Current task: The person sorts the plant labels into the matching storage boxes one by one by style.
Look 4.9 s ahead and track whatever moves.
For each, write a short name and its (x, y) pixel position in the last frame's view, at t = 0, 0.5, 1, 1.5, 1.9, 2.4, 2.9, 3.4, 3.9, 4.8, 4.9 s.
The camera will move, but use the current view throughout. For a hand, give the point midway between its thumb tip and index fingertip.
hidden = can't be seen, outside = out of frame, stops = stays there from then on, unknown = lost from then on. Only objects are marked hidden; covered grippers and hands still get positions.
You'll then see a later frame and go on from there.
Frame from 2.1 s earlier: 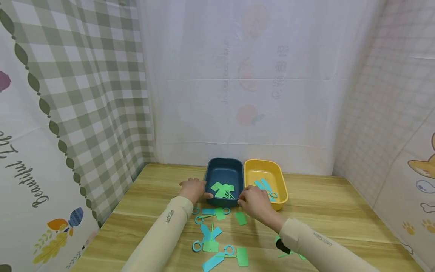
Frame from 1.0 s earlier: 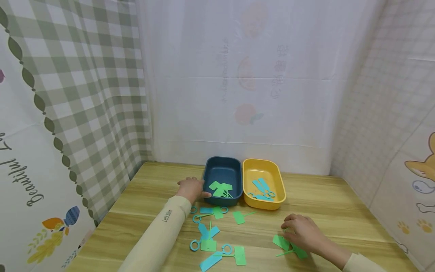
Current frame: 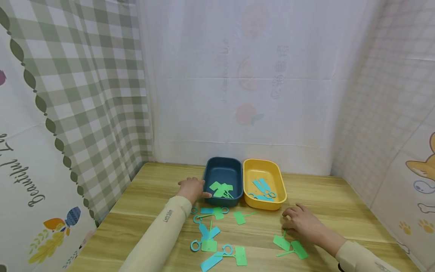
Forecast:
green T-shaped plant label: (281, 242) (271, 230) (270, 229) (266, 227) (265, 227) (264, 226) (262, 226) (262, 226) (258, 224) (243, 206) (241, 202)
right hand: (290, 233) (289, 231) (289, 230) (286, 228) (285, 229) (285, 229) (284, 229) (283, 228) (279, 227) (263, 214) (261, 212)

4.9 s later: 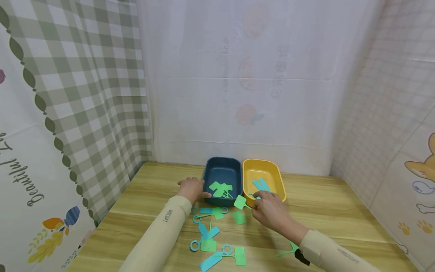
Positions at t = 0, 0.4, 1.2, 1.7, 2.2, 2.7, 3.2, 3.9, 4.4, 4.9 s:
green T-shaped plant label: (241, 202) (236, 192) (228, 176) (226, 170) (218, 184) (218, 184) (218, 184) hidden hidden hidden
right hand: (260, 212) (254, 204) (243, 190) (237, 185) (243, 185) (246, 191) (254, 203) (292, 244) (305, 254) (304, 250)

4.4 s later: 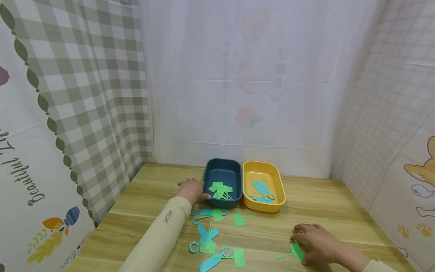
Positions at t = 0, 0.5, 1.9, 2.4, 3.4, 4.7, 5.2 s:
green T-shaped plant label: (296, 252) (292, 250) (289, 240) (286, 241) (266, 224) (230, 185) hidden
right hand: (304, 256) (303, 253) (299, 244) (298, 239) (276, 224) (242, 189) (258, 185)

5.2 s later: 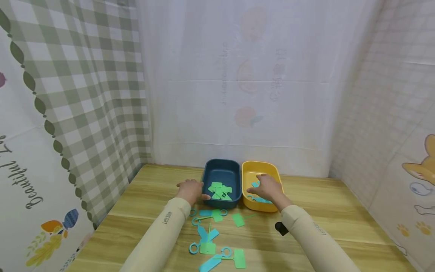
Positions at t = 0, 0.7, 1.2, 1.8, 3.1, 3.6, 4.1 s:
left hand: (209, 193) (209, 193) (194, 189) (177, 206) (174, 211) stops
right hand: (257, 185) (279, 203) (279, 201) stops

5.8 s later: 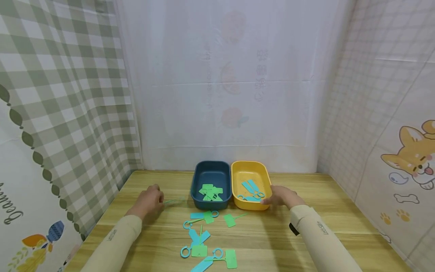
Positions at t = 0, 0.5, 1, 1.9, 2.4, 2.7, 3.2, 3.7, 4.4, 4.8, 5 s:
blue ring-top plant label: (174, 202) (183, 180) (212, 171) (245, 194) (252, 199) stops
left hand: (164, 206) (175, 185) (206, 179) (242, 189) (229, 187) (221, 185) (202, 182) (182, 192) (187, 212) (194, 221) (196, 225)

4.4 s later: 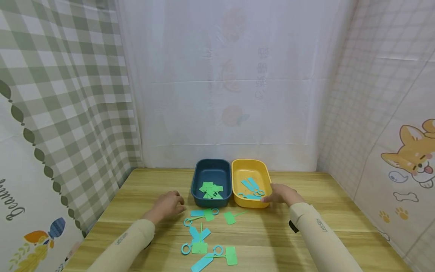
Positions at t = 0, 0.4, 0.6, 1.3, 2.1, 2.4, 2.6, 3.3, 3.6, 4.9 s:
green T-shaped plant label: (208, 215) (208, 215) (208, 215) (208, 216) (203, 215) (203, 212) (201, 209) (207, 198) (210, 193) hidden
left hand: (187, 209) (195, 219) (196, 223) (196, 218) (190, 215) (189, 213) (188, 210) (194, 200) (197, 196) (208, 191)

